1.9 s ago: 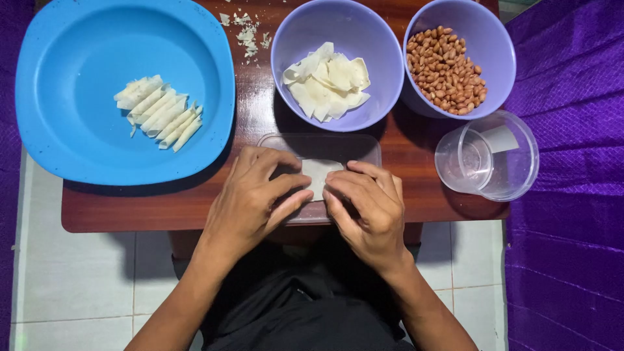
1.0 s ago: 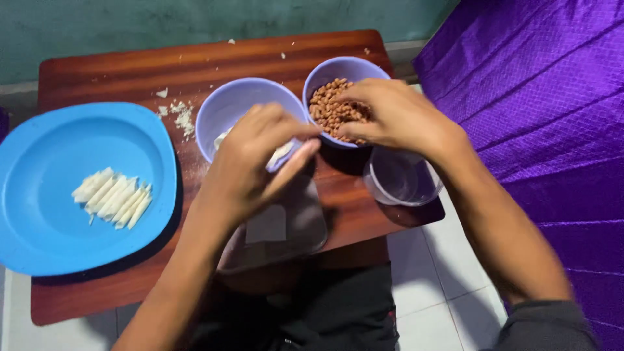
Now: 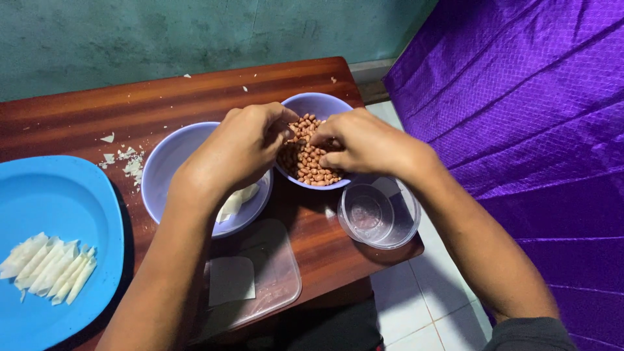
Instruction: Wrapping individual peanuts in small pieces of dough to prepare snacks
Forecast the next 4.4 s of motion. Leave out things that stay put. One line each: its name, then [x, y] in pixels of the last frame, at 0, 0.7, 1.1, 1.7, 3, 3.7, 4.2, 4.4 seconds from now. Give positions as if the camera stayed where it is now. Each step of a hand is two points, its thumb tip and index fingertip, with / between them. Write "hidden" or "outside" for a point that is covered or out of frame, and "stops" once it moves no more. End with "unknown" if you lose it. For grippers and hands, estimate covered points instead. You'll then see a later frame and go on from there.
brown peanut: hidden hidden hidden hidden hidden [251, 269] [244, 285] [243, 285]
left hand: [288, 135]/[297, 126] [290, 130]/[299, 124] [291, 130]/[300, 122] [289, 130]/[298, 119] [216, 328]/[193, 329] [234, 301]/[234, 293] stops
right hand: [325, 162]/[315, 150] [332, 146]/[316, 135] [334, 139]/[320, 126] [325, 128]/[317, 128] [271, 294]/[251, 280] [261, 270]/[252, 263] [250, 283]/[245, 278] [250, 285]/[245, 278]

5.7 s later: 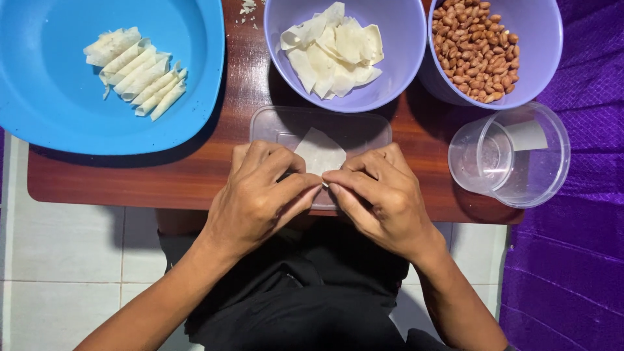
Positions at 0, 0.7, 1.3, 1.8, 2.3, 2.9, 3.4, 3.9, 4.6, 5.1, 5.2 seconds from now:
right hand: [332, 184]/[326, 172] [327, 183]/[325, 173] [328, 186]/[328, 174] [325, 183]/[327, 176] [325, 183]/[324, 173] [327, 182]/[326, 170] [323, 175]/[328, 168] [325, 172]/[336, 168] [325, 178]/[332, 174] stops

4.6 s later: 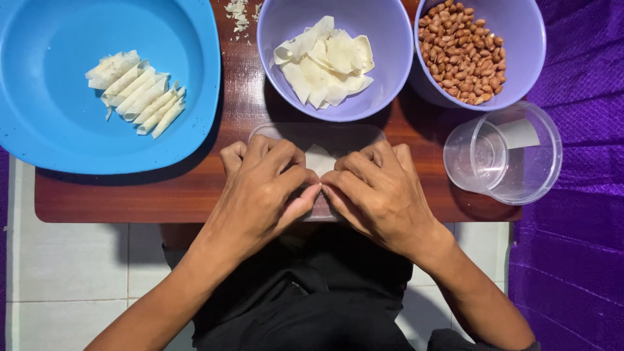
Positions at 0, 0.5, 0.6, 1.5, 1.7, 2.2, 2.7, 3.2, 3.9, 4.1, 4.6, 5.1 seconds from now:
thin white dough wrapper: [320, 163] [318, 162] [318, 162] [317, 161] [318, 168] [316, 167] [314, 164] [312, 163] [301, 164] [310, 170] [365, 199] [416, 201]
left hand: [320, 189]/[307, 183] [318, 186]/[309, 179] [317, 185]/[309, 180] [316, 178]/[306, 176] [316, 189]/[309, 179] [314, 188]/[310, 178] [313, 182]/[308, 175] [311, 178]/[307, 172] [299, 199]/[298, 188] [312, 206]/[316, 186] [374, 219]/[380, 210] [416, 206]/[410, 212]
right hand: [323, 184]/[330, 180] [324, 185]/[325, 174] [323, 184]/[325, 175] [322, 178]/[325, 170] [322, 187]/[327, 177] [320, 184]/[324, 175] [320, 179]/[319, 170] [316, 174]/[318, 166] [313, 167]/[316, 158] [324, 180]/[329, 169] [381, 222]/[388, 208] [505, 170]/[477, 169]

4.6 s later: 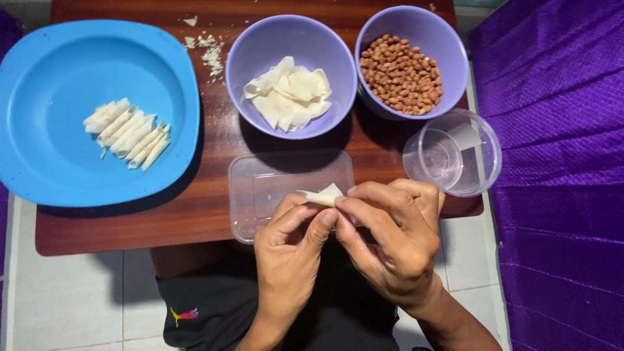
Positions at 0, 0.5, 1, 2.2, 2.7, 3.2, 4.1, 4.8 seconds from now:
thin white dough wrapper: [324, 197] [373, 197] [389, 199] [350, 208] [332, 218] [279, 245] hidden hidden
left hand: [334, 213]/[340, 207] [373, 201]/[369, 208] [383, 203]/[384, 210] [359, 218]/[358, 223] [346, 235]/[331, 216] [294, 249]/[285, 224] [75, 107]/[71, 86] [65, 107]/[72, 84]
right hand: [337, 213]/[341, 201] [445, 163]/[427, 167] [449, 258]/[401, 197] [377, 226]/[368, 209] [353, 240]/[344, 222] [290, 257]/[283, 248] [99, 94]/[95, 101] [98, 102]/[99, 105]

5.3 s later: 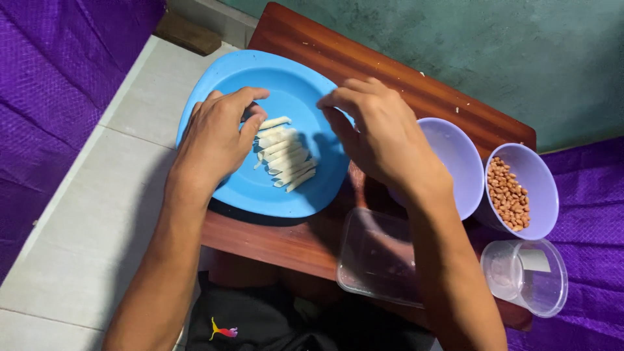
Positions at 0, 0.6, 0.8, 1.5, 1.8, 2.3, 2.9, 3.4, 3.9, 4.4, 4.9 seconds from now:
thin white dough wrapper: hidden hidden hidden hidden [451, 157] [468, 158] [470, 152] [471, 146] [468, 145] [451, 150] [452, 148]
left hand: [260, 116]/[268, 94] [289, 108]/[290, 81] [427, 122]/[412, 119] [482, 118]/[468, 120] [481, 128]/[473, 127] [469, 149]/[487, 122] [458, 150]/[486, 110] [464, 141]/[486, 104] [467, 143]/[491, 105] [462, 150]/[484, 111] [466, 148]/[482, 111]
right hand: [322, 113]/[320, 109] [466, 143]/[463, 142] [485, 160]/[472, 140] [406, 189]/[417, 186] [460, 170]/[457, 163] [477, 162]/[485, 132] [484, 152]/[485, 136] [502, 149]/[491, 135] [477, 152]/[486, 137] [469, 156]/[475, 138] [466, 155]/[478, 131]

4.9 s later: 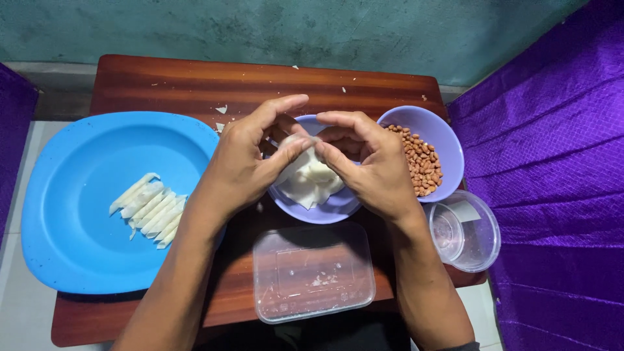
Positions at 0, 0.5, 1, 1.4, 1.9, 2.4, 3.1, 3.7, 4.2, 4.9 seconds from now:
thin white dough wrapper: [297, 147] [291, 148] [289, 138] [288, 138] [286, 139] [284, 139] [285, 136] [287, 135] [272, 123] [277, 276]
small white dough wrapper: hidden hidden [312, 157] [330, 155] [327, 157] [306, 154] [309, 146] [313, 149] [329, 252] [303, 275]
left hand: [308, 143]/[308, 100] [296, 131]/[300, 94] [293, 125]/[297, 92] [307, 150]/[317, 116] [313, 148]/[309, 152] [293, 134]/[289, 141] [292, 132]/[287, 141] [286, 124]/[282, 134] [257, 102]/[243, 128] [272, 268]/[273, 269]
right hand: [317, 148]/[318, 120] [328, 145]/[326, 127] [315, 168]/[316, 168] [343, 146]/[339, 144] [337, 143]/[329, 140] [318, 166]/[307, 114] [313, 155]/[308, 131] [320, 154]/[316, 120] [350, 247]/[334, 239] [311, 284]/[306, 270]

